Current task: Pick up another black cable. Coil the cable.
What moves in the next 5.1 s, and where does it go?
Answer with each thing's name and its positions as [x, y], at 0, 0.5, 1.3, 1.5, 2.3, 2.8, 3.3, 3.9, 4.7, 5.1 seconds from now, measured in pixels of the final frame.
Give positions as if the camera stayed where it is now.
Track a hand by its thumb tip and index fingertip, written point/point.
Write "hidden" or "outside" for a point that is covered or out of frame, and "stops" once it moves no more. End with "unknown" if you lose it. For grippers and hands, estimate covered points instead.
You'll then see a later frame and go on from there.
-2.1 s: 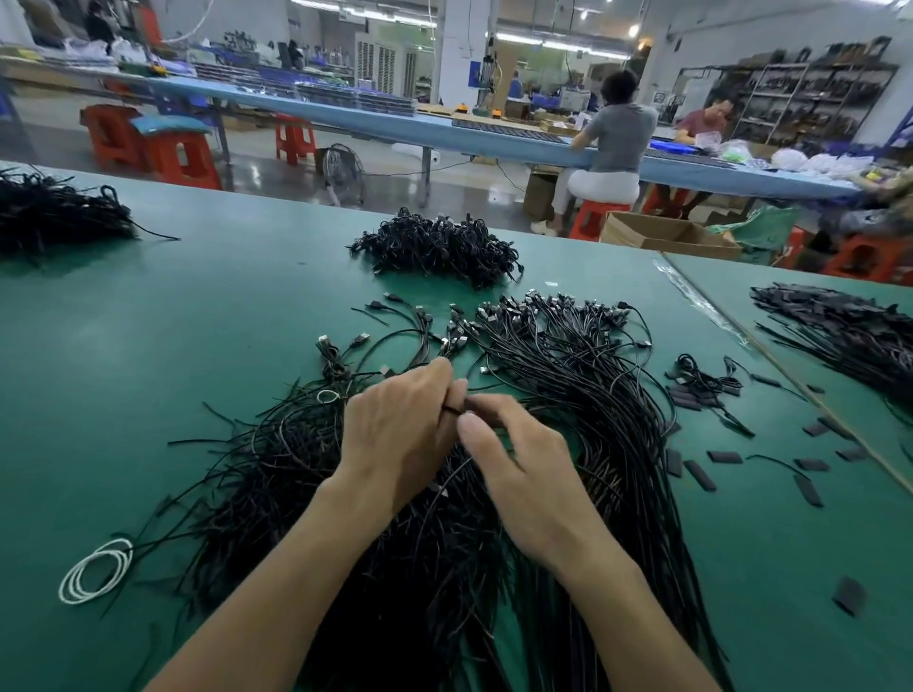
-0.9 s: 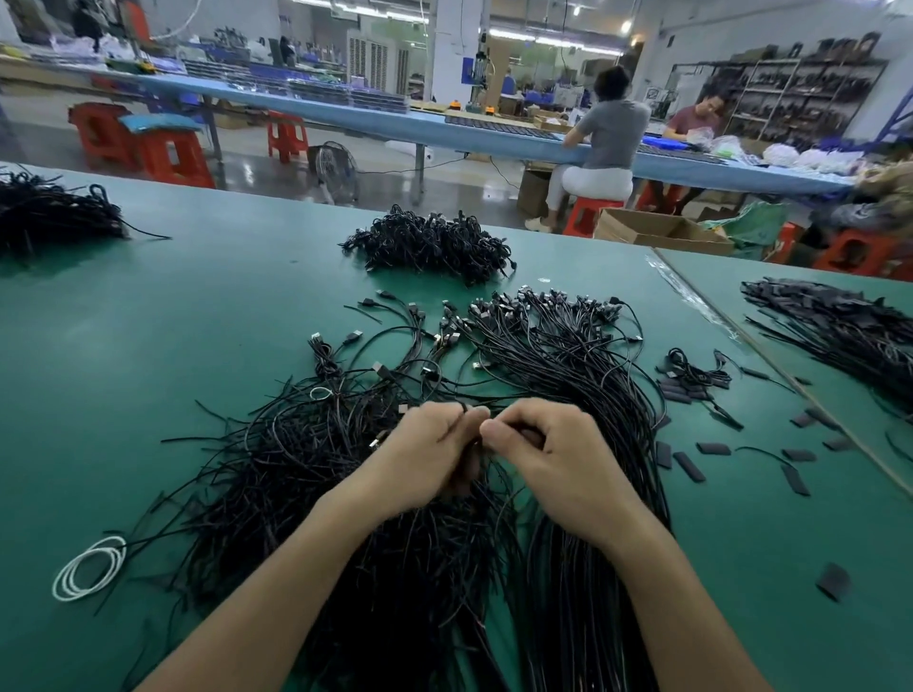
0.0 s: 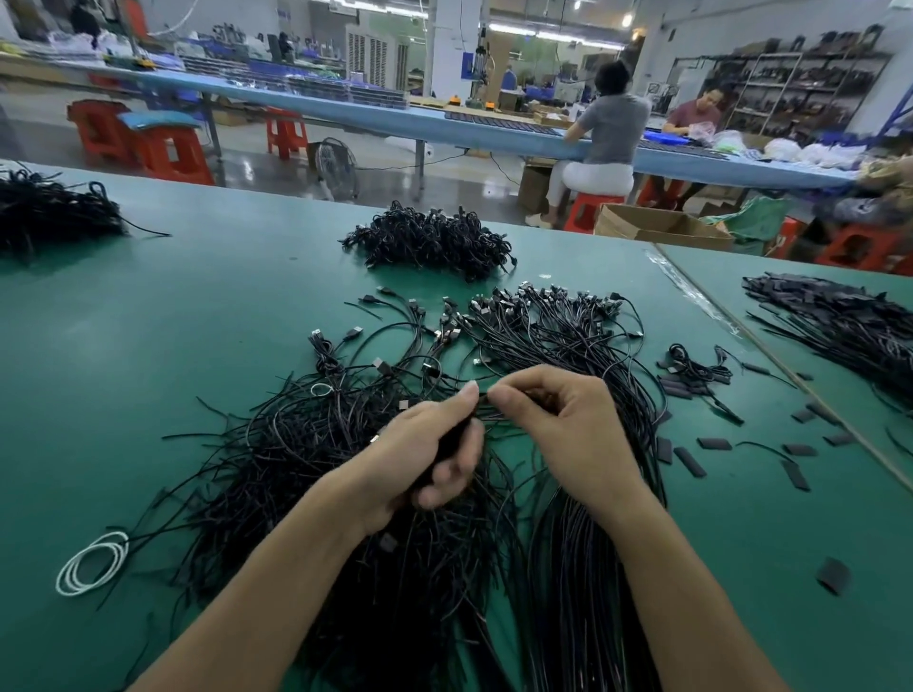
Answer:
black USB cable: [451, 442] [451, 417] [454, 476] [453, 474] [408, 407] [458, 437] [445, 424] [453, 509] [465, 507] [451, 503]
black zip tie: hidden hidden hidden hidden [481, 493] [443, 415] [451, 393] [461, 455] [468, 494] [479, 456]
left hand: [480, 385]/[469, 468] [470, 385]/[493, 403] [483, 409]/[452, 475] [474, 412]/[513, 442] [419, 372]/[419, 421] [465, 383]/[499, 396] [446, 378]/[455, 441] [517, 462]/[484, 498] [495, 544]/[491, 520] [487, 477]/[513, 464]
right hand: [489, 390]/[487, 394] [458, 459]/[463, 485] [469, 445]/[486, 443] [458, 436]/[474, 438] [478, 487]/[485, 503] [465, 425]/[450, 424] [457, 494]/[446, 480] [462, 454]/[468, 464] [467, 485]/[471, 483] [484, 450]/[488, 451]

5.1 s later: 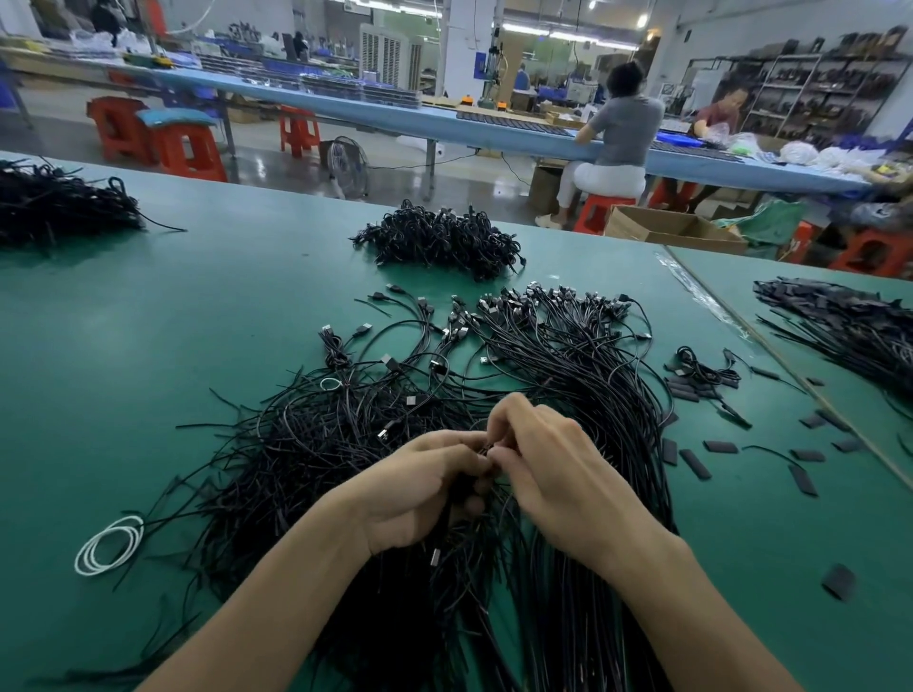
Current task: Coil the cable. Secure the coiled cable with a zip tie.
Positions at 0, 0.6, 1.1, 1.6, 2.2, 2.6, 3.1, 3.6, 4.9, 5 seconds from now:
black USB cable: [456, 497] [500, 397] [491, 435] [484, 427] [482, 427] [484, 440] [476, 430] [409, 363] [355, 353] [355, 353]
black zip tie: [485, 451] [498, 408] [499, 427] [495, 440] [480, 436] [491, 448] [488, 431] hidden hidden hidden
left hand: [493, 472]/[518, 460] [499, 414]/[496, 387] [501, 411]/[498, 408] [515, 458]/[465, 426] [461, 381]/[460, 407] [511, 453]/[460, 441] [457, 404]/[476, 411] [421, 392]/[423, 359] [481, 448]/[460, 459] [498, 447]/[477, 461]
right hand: [490, 445]/[494, 446] [504, 408]/[527, 416] [496, 430]/[539, 434] [496, 418]/[532, 429] [483, 446]/[532, 448] [502, 433]/[547, 449] [494, 438]/[535, 458] [528, 454]/[534, 449] [518, 434]/[526, 466] [510, 422]/[517, 476]

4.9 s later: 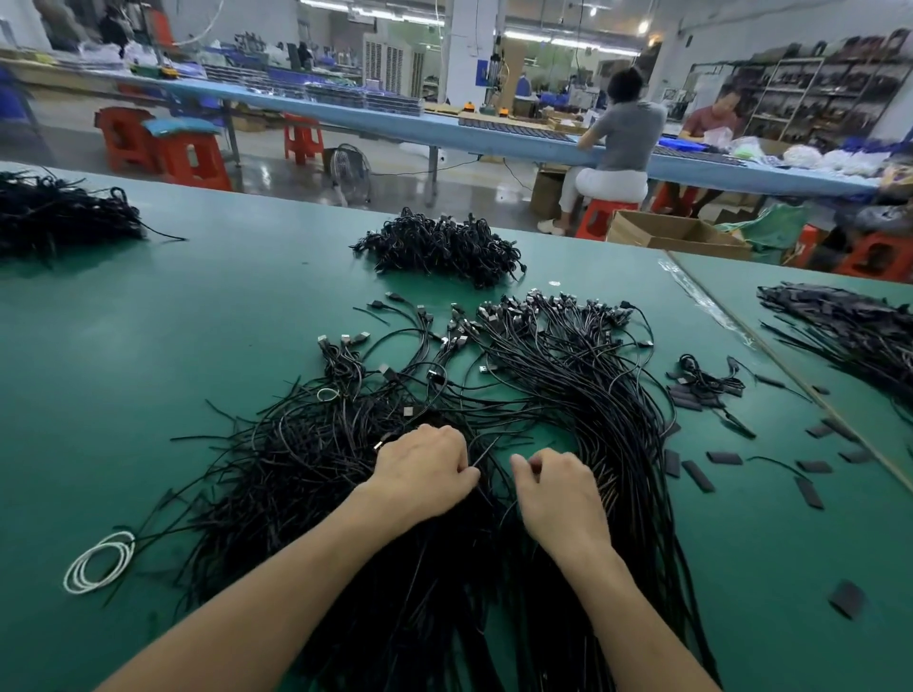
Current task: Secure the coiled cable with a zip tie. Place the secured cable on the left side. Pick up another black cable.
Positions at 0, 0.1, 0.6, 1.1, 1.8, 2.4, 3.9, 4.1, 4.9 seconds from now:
black USB cable: [482, 457] [492, 451] [502, 420] [467, 418] [415, 346] [476, 408] [456, 412] [472, 474] [475, 468]
left hand: [479, 461]/[457, 472] [495, 460]/[474, 474] [504, 450]/[503, 436] [482, 388]/[491, 418] [421, 324]/[406, 369] [488, 413]/[439, 445] [471, 381]/[501, 387] [487, 418]/[500, 489] [485, 426]/[485, 473]
right hand: [516, 446]/[525, 479] [508, 435]/[514, 489] [526, 393]/[507, 410] [500, 441]/[526, 475] [617, 413]/[610, 451] [531, 385]/[517, 406] [476, 450]/[485, 477] [484, 438]/[493, 447] [475, 468]/[482, 487]

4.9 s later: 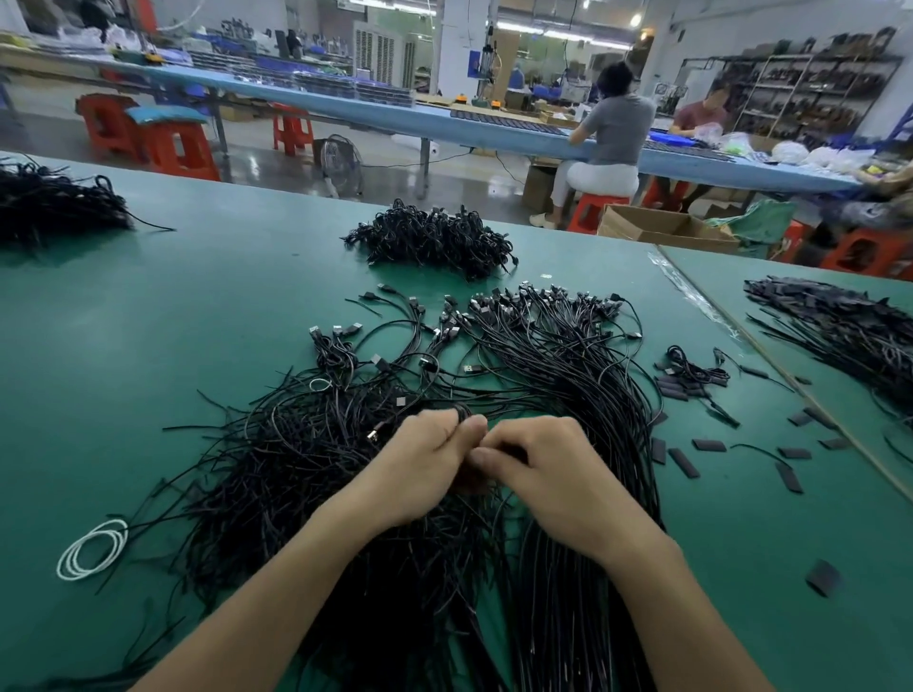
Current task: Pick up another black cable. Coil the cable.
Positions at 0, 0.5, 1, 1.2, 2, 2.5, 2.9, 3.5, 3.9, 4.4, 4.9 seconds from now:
black USB cable: [468, 454] [443, 491] [447, 464] [426, 437] [412, 410] [404, 411] [465, 453] [443, 426] [444, 468] [443, 494] [429, 532]
black zip tie: hidden hidden hidden hidden hidden [479, 443] [447, 418] [451, 402] [459, 402] [469, 460] hidden
left hand: [477, 413]/[478, 459] [484, 414]/[444, 477] [459, 396]/[491, 478] [432, 387]/[435, 453] [401, 373]/[425, 438] [396, 376]/[428, 435] [467, 412]/[491, 401] [419, 376]/[480, 400] [452, 403]/[449, 460] [492, 434]/[457, 490] [486, 561]/[473, 537]
right hand: [468, 453]/[475, 472] [469, 440]/[484, 443] [446, 422]/[457, 423] [460, 411]/[465, 412] [452, 506]/[457, 508] [496, 460]/[480, 449] [471, 426]/[449, 411] [459, 438]/[454, 444] [453, 477]/[446, 474] [451, 466]/[457, 477] [449, 498]/[450, 498]

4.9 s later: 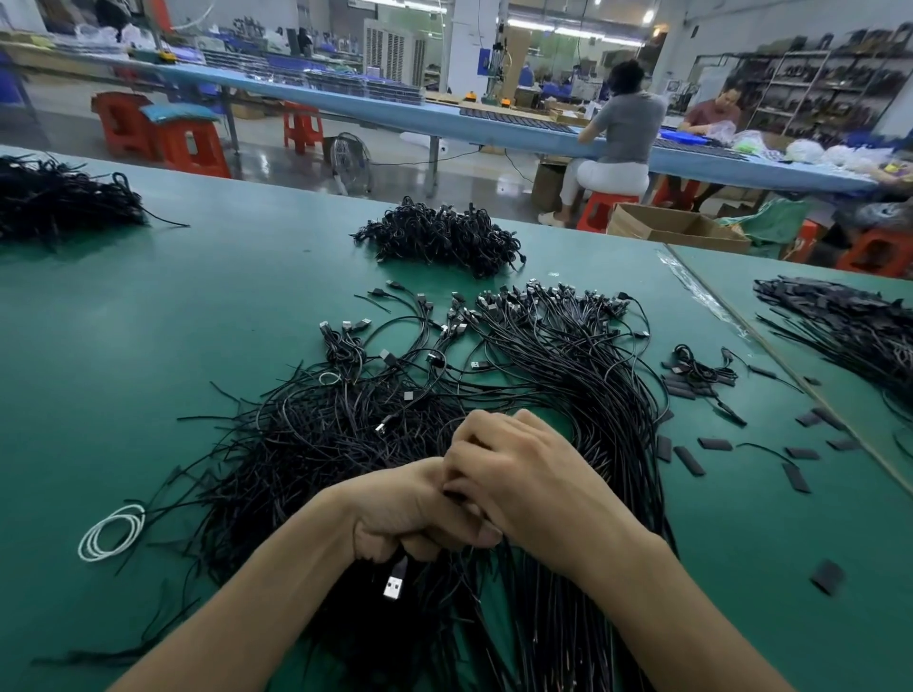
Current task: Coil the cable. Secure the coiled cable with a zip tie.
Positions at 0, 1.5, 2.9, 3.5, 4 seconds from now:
black USB cable: [435, 521] [487, 408] [490, 407] [436, 429] [462, 442]
black zip tie: hidden [493, 420] [494, 423] [444, 449] [483, 427]
left hand: [490, 549]/[478, 525] [496, 432]/[482, 408] [502, 437]/[484, 447] [443, 381]/[475, 386] [501, 469]/[476, 423]
right hand: [455, 488]/[456, 488] [498, 416]/[522, 418] [496, 401]/[510, 421] [454, 455]/[472, 451] [488, 425]/[519, 434]

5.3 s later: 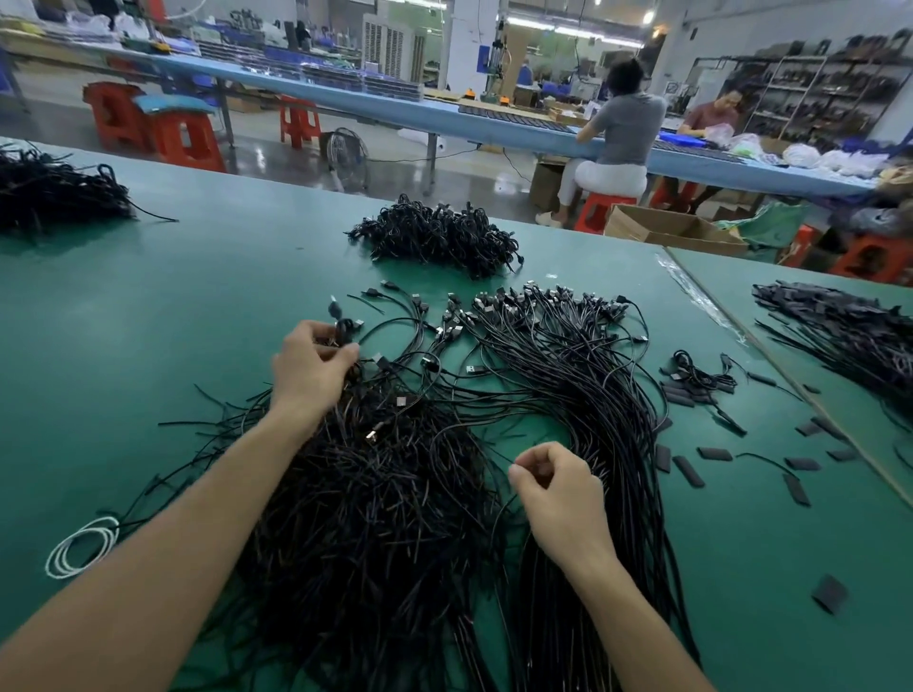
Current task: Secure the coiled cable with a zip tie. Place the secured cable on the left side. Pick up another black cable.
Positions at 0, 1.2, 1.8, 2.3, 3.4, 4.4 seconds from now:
black USB cable: hidden [469, 409] [399, 358] [501, 428] [419, 401] [426, 455]
left hand: [355, 346]/[339, 330] [469, 399]/[462, 404] [408, 346]/[378, 368] [502, 415]/[465, 437] [434, 343]/[434, 409] [467, 378]/[478, 436]
right hand: [512, 463]/[513, 466] [489, 423]/[479, 447] [614, 389]/[625, 428] [570, 372]/[520, 377] [507, 437]/[497, 462] [482, 430]/[477, 475]

